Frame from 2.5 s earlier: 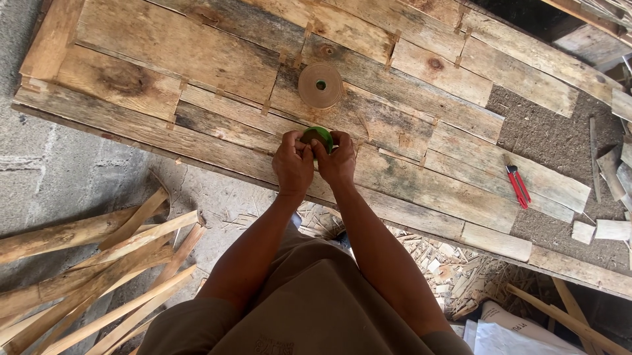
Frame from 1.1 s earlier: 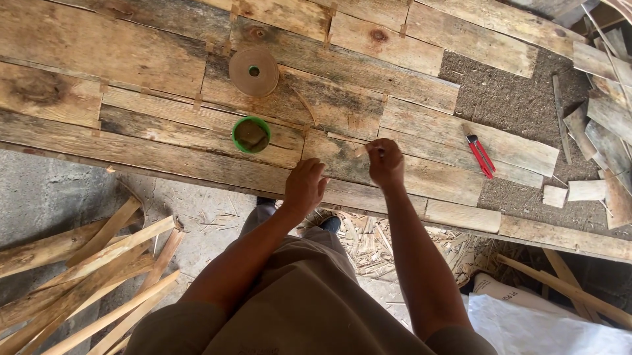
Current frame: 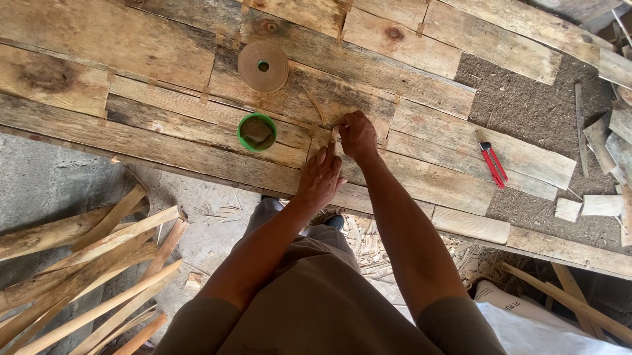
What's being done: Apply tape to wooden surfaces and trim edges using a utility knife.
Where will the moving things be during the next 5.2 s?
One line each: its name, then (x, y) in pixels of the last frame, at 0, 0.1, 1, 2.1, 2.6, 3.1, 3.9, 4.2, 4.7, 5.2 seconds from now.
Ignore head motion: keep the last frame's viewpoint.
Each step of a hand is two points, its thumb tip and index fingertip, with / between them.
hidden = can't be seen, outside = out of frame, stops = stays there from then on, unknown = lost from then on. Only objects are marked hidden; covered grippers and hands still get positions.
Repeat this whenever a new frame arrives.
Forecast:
left hand: (345, 180)/(334, 158) (346, 181)/(333, 157) (346, 181)/(333, 155) (349, 182)/(334, 153) (337, 196)/(327, 165) (312, 220)/(305, 184) (298, 225)/(278, 200) (276, 225)/(239, 213) (213, 98)/(190, 89) (215, 138)/(214, 134)
right hand: (336, 128)/(340, 129) (337, 126)/(338, 127) (342, 123)/(346, 122) (328, 132)/(344, 119) (331, 139)/(344, 121) (330, 179)/(344, 148) (396, 270)/(409, 248) (403, 267)/(417, 247) (391, 248)/(393, 240) (352, 170)/(351, 162)

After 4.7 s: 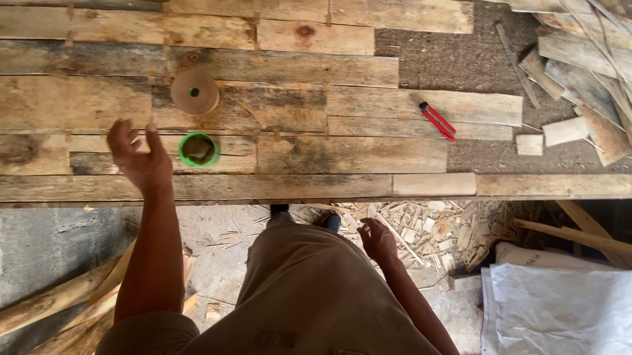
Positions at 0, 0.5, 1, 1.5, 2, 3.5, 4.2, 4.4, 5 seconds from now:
short brown tape strip: hidden hidden (296, 111) (297, 114) (299, 113) (190, 136) (200, 142) (205, 143) (198, 140)
left hand: (144, 122)/(124, 120) (159, 158)/(159, 155) (189, 196)/(182, 190) (190, 194)/(183, 186) (197, 191)/(190, 183) (181, 139)/(181, 134) (190, 141)/(175, 140) (205, 139)/(186, 143) (184, 140)/(174, 141)
right hand: (359, 228)/(361, 221) (293, 161)/(293, 154) (298, 117)/(299, 106) (298, 125)/(299, 109) (297, 121)/(298, 112) (196, 134)/(195, 134) (208, 140)/(210, 124) stops

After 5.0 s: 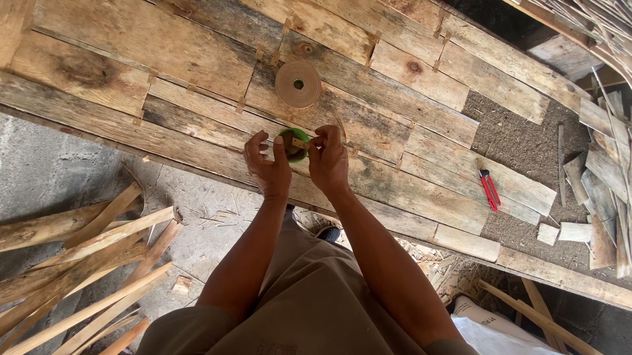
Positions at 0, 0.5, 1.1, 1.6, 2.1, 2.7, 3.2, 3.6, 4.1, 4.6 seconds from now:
short brown tape strip: (299, 144) (295, 144) (293, 143) (287, 142) (296, 150) (434, 208) (448, 227) (436, 225) (434, 223) (432, 221)
left hand: (280, 138)/(266, 134) (290, 142)/(271, 121) (287, 140)/(274, 122) (287, 140)/(274, 120) (287, 152)/(271, 136) (400, 222)/(394, 209) (420, 259)/(424, 228) (422, 259)/(428, 228) (428, 254)/(430, 221) (426, 251)/(428, 221)
right hand: (310, 144)/(319, 132) (307, 143)/(314, 129) (308, 152)/(313, 133) (310, 172)/(295, 136) (310, 158)/(317, 147) (437, 205)/(437, 203) (448, 225)/(446, 225) (438, 219)/(437, 217) (434, 215)/(433, 213) (434, 213)/(434, 211)

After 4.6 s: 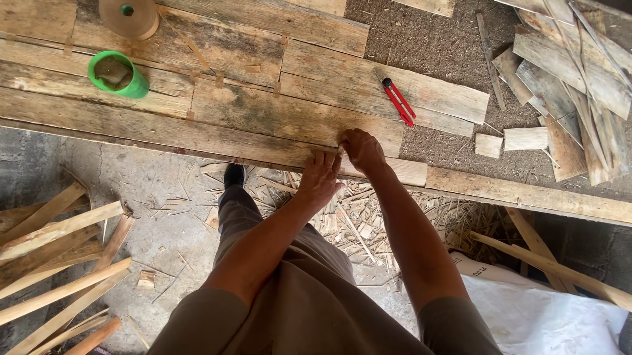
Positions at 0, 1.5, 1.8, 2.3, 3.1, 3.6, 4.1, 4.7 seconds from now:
green cup with sponge: (117, 74) (117, 74) (117, 74) (117, 74) (117, 74) (117, 74) (117, 74) (98, 75)
left hand: (343, 188)/(337, 152) (337, 189)/(339, 153) (336, 189)/(337, 153) (338, 189)/(332, 151) (336, 188)/(326, 152) (201, 154)/(195, 151) (25, 52)/(55, 50) (120, 39)/(107, 5)
right hand: (341, 142)/(343, 141) (336, 143)/(355, 142) (337, 146)/(354, 142) (337, 151)/(354, 137) (338, 161)/(356, 139) (342, 155)/(357, 141) (199, 133)/(207, 87) (89, 109)/(81, 37)

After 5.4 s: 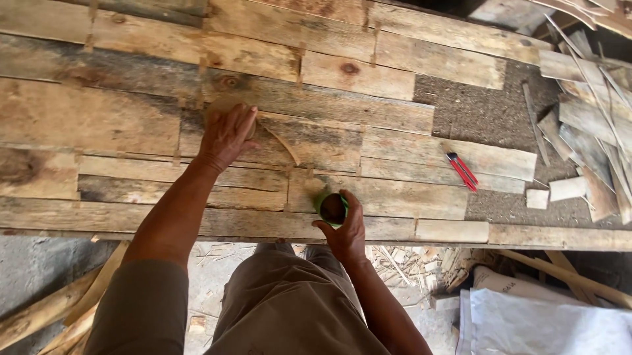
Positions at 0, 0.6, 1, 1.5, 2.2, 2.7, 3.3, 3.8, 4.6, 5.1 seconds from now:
brown paper tape roll: (229, 116) (375, 142) (400, 147) (397, 151) (404, 146) stops
green cup with sponge: (333, 207) (440, 187) (448, 166) stops
red utility knife: (461, 170) (461, 170) (461, 170) (461, 170) (477, 170) (476, 179) (480, 179) (484, 183) (491, 174) (504, 221)
left hand: (259, 150)/(253, 106) (386, 176)/(412, 156) (406, 187)/(440, 158) (414, 185)/(426, 154) (337, 269)/(318, 252) (288, 286)/(276, 279) (263, 300)/(250, 298) (264, 309)/(249, 312) (280, 313)/(281, 321) (250, 329)/(250, 333)
right hand: (313, 223)/(345, 192) (424, 195)/(468, 174) (439, 179)/(477, 150) (489, 170)/(497, 155) (475, 185)/(484, 185) (484, 190)/(491, 189) (432, 213)/(432, 216) (475, 201)/(488, 194) (486, 185)/(488, 190) (479, 203)/(485, 201)

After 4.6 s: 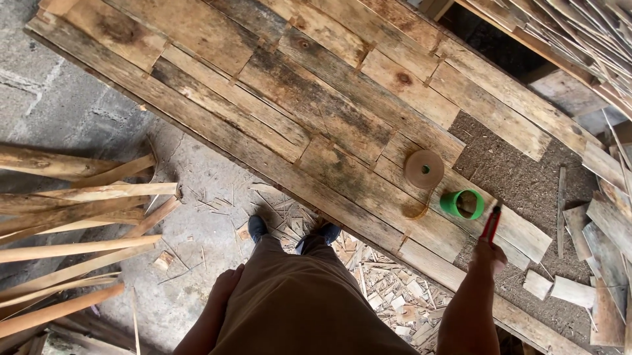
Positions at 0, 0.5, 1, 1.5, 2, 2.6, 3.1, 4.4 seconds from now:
red utility knife: (491, 224) (482, 252) (280, 139) (156, 39) outside outside (101, 4) (72, 8)
left hand: (243, 264)/(240, 276) (211, 265)/(208, 273) (144, 250)/(141, 251) (119, 142)/(109, 132) (125, 71)/(112, 61) (122, 70)/(109, 58) (120, 72)/(110, 61) (124, 82)/(106, 63)
right hand: (484, 236)/(485, 245) (467, 233)/(473, 236) (280, 134)/(283, 135) (161, 42)/(166, 45) (111, 4)/(116, 9) (108, 2)/(119, 6) (115, 12)/(126, 17) (89, 16)/(97, 23)

